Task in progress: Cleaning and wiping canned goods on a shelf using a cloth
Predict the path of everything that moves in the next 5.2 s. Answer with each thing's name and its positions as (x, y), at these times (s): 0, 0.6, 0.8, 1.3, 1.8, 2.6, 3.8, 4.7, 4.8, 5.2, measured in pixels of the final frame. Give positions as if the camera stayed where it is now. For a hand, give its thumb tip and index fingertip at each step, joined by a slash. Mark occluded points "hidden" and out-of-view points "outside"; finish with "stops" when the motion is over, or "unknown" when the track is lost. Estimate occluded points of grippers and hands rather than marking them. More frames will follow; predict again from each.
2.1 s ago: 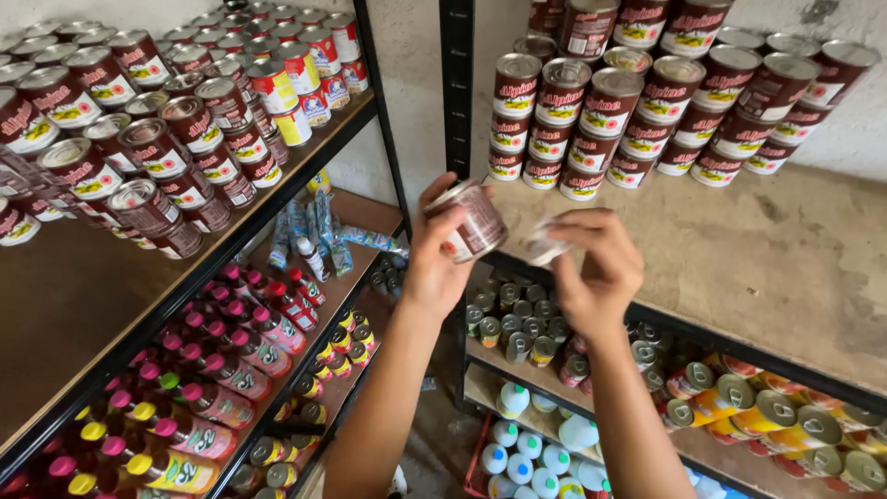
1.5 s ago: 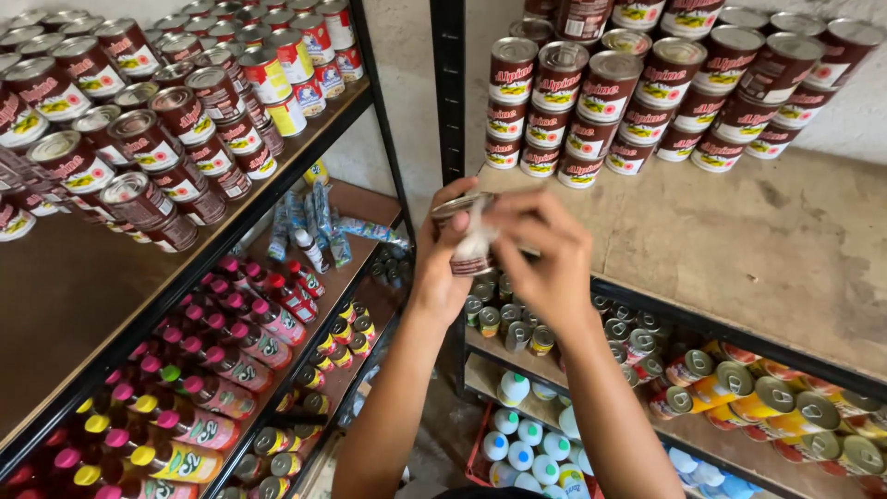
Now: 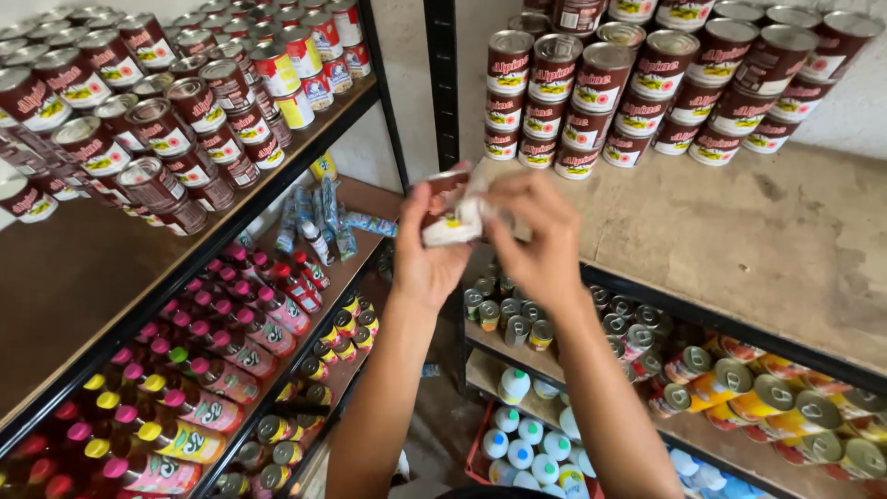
small white cloth: (474, 202) (462, 221) (422, 227) (267, 157) hidden hidden (600, 256) (622, 236) stops
brown Alpine milk can: (449, 209) (414, 227) (358, 208) (210, 146) (146, 119) (189, 39) (181, 44) stops
left hand: (421, 186)/(465, 166) (380, 203)/(439, 184) (330, 196)/(355, 177) (230, 152)/(163, 112) (171, 153)/(90, 94) (145, 190)/(116, 165) (547, 220)/(544, 194) (610, 105)/(610, 48) (617, 103)/(612, 60) (632, 101)/(617, 76)
right hand: (485, 212)/(476, 201) (460, 226)/(456, 219) (429, 228)/(420, 217) (243, 123)/(225, 113) (133, 139)/(145, 97) (158, 39)/(195, 29) (610, 244)/(626, 218) (623, 225)/(631, 203) stops

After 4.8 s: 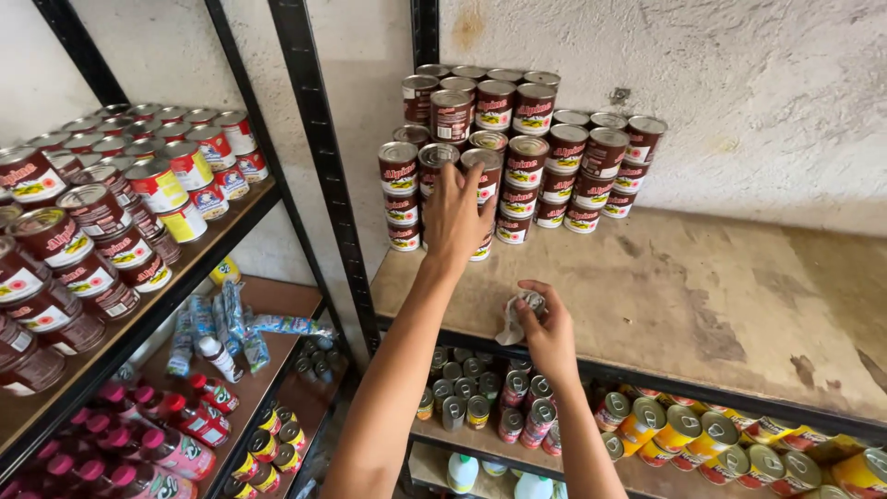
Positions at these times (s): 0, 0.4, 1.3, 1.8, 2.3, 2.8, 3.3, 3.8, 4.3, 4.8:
small white cloth: (521, 315) (520, 315) (525, 310) (483, 332) (419, 366) (386, 334) (380, 300) (369, 316) (336, 305) (308, 325)
brown Alpine milk can: (481, 176) (487, 179) (485, 264) (424, 353) (400, 364) (381, 337) (366, 300) (351, 319) (316, 301) (288, 316)
left hand: (492, 200)/(479, 167) (504, 197)/(486, 179) (504, 291)/(448, 254) (410, 338)/(426, 324) (368, 343)/(388, 337) (353, 317)/(376, 311) (329, 282)/(344, 284) (310, 298)/(331, 289) (291, 278)/(310, 276) (261, 288)/(283, 287)
right hand: (518, 304)/(519, 283) (521, 304)/(522, 285) (529, 298)/(539, 275) (419, 350)/(421, 348) (428, 364)/(429, 345) (390, 360)/(374, 352) (373, 323)/(366, 317) (369, 324)/(374, 323) (334, 317)/(336, 316) (310, 334)/(298, 323)

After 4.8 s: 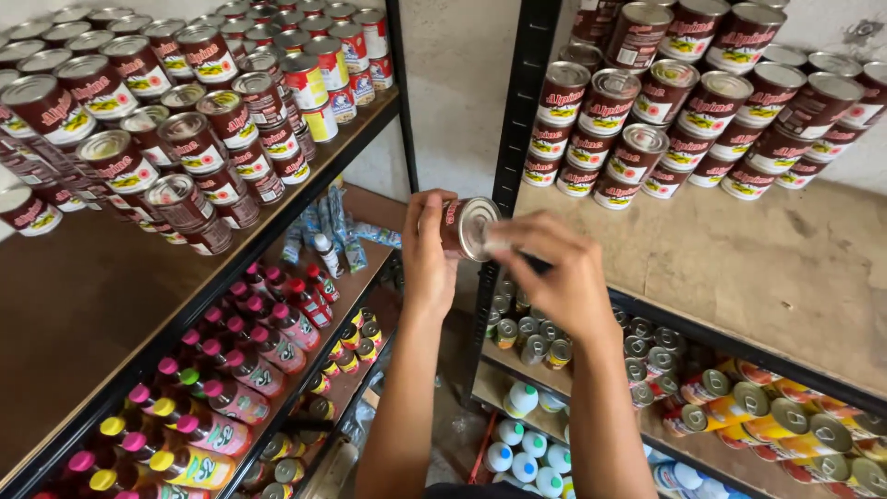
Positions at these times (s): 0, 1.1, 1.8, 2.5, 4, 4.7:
small white cloth: (493, 241) (474, 236) (466, 221) (484, 206) (476, 216) (465, 217)
brown Alpine milk can: (468, 229) (454, 237) (455, 232) (472, 234) (465, 253) (459, 254)
left hand: (434, 196)/(450, 199) (420, 207)/(434, 210) (424, 197)/(439, 213) (455, 204)/(460, 212) (463, 237)/(471, 219) (427, 227)/(463, 218)
right hand: (491, 249)/(486, 238) (478, 246)/(471, 241) (477, 230)/(464, 235) (492, 215)/(481, 212) (487, 231)/(475, 234) (477, 236)/(465, 237)

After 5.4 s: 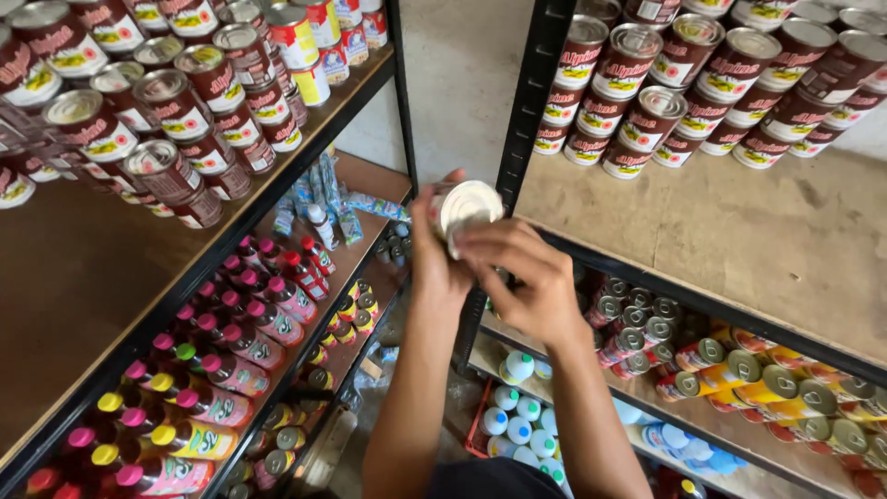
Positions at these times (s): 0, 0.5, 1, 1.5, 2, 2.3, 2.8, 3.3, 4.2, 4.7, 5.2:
small white cloth: (464, 233) (478, 210) (459, 234) (479, 206) (518, 239) (543, 239) (476, 233) (443, 194) (650, 214) (692, 227) (706, 230)
brown Alpine milk can: (467, 215) (462, 226) (451, 218) (464, 212) (492, 210) (500, 215) (366, 131) (122, 11) hidden hidden hidden
brown Alpine milk can: (626, 61) (626, 61) (626, 61) (626, 61) (626, 61) (626, 61) (626, 61) (626, 61) (626, 61) (626, 61) (658, 42)
left hand: (428, 189)/(457, 176) (433, 193)/(455, 182) (418, 185)/(442, 178) (444, 178)/(463, 174) (469, 181)/(476, 180) (497, 191)/(459, 186) (406, 137)/(310, 89) (164, 19)/outside (338, 26)/(309, 34) (668, 65)/(659, 22) (672, 68)/(671, 14)
right hand: (463, 256)/(455, 256) (488, 211)/(474, 209) (466, 253)/(457, 254) (487, 210)/(476, 216) (524, 243)/(515, 244) (547, 238)/(542, 239) (474, 232)/(469, 231) (441, 191)/(441, 186) (652, 219)/(659, 220) (687, 226)/(691, 220) (700, 234)/(699, 222)

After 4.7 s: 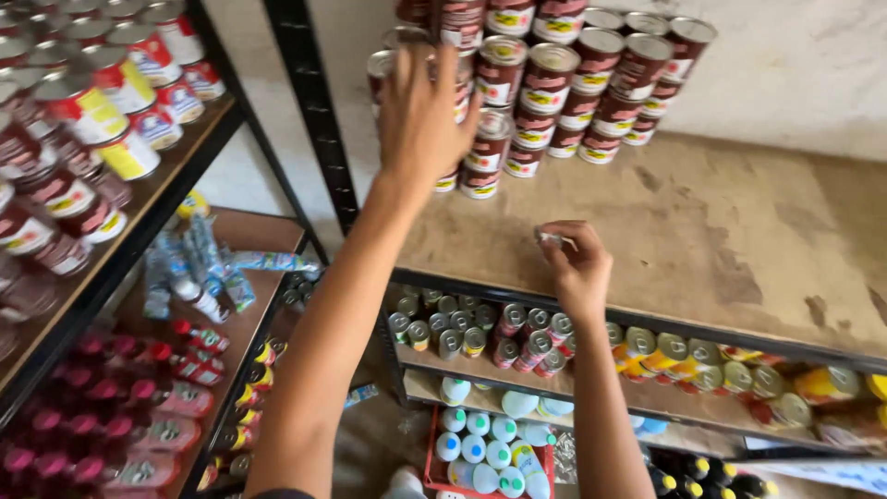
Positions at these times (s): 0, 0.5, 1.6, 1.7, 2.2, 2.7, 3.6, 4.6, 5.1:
small white cloth: (547, 240) (560, 241) (519, 223) (498, 198) (504, 185) (496, 209) (506, 214) (506, 203) (510, 202)
brown Alpine milk can: (446, 83) (464, 70) (506, 239) (497, 200) (486, 191) (494, 196) (491, 198) (494, 220) (492, 215)
left hand: (477, 93)/(452, 54) (488, 92)/(463, 44) (484, 214)/(493, 226) (468, 174)/(478, 180) (468, 154)/(477, 163) (477, 159)/(485, 167) (471, 159)/(482, 167) (475, 180)/(486, 188) (472, 180)/(480, 174)
right hand: (544, 240)/(544, 234) (557, 245)/(552, 234) (522, 215)/(520, 211) (498, 206)/(494, 206) (511, 191)/(500, 195) (500, 218)/(487, 223) (516, 219)/(507, 226) (512, 207)/(501, 210) (524, 206)/(512, 207)

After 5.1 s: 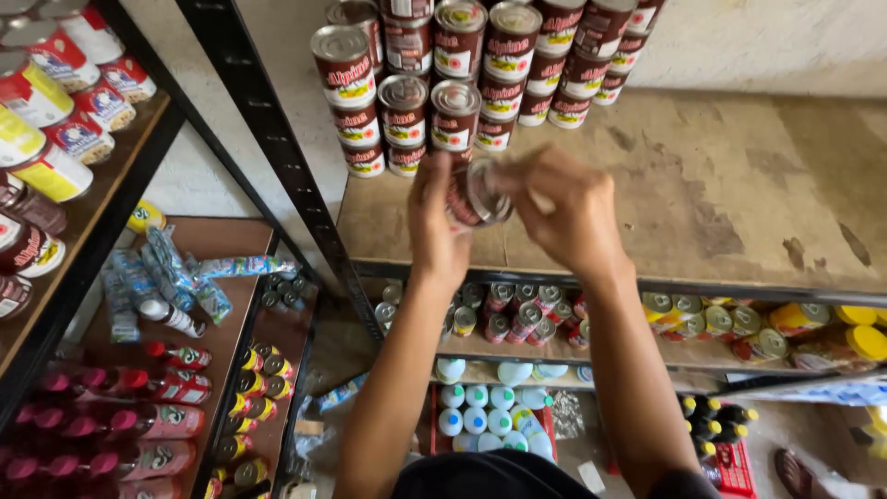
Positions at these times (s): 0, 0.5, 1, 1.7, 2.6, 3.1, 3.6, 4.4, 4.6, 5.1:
small white cloth: (493, 179) (510, 178) (485, 201) (464, 206) (468, 194) (462, 235) (462, 234) (474, 218) (460, 259) (481, 236)
brown Alpine milk can: (474, 194) (486, 217) (463, 209) (446, 221) (457, 213) (442, 219) (460, 216) (445, 237) (457, 234) (462, 231)
left hand: (449, 159)/(456, 151) (484, 205)/(473, 200) (448, 186)/(464, 182) (437, 195)/(444, 177) (454, 203)/(468, 193) (417, 184)/(434, 177) (439, 172)/(443, 170) (424, 196)/(442, 196) (434, 195)/(448, 194) (450, 195)/(459, 195)
right hand: (508, 182)/(496, 185) (518, 195)/(509, 178) (487, 234)/(470, 238) (479, 251)/(457, 248) (481, 203)/(475, 195) (469, 257)/(462, 254) (467, 229)/(464, 236) (481, 231)/(473, 236) (468, 271)/(463, 278) (489, 248)/(482, 246)

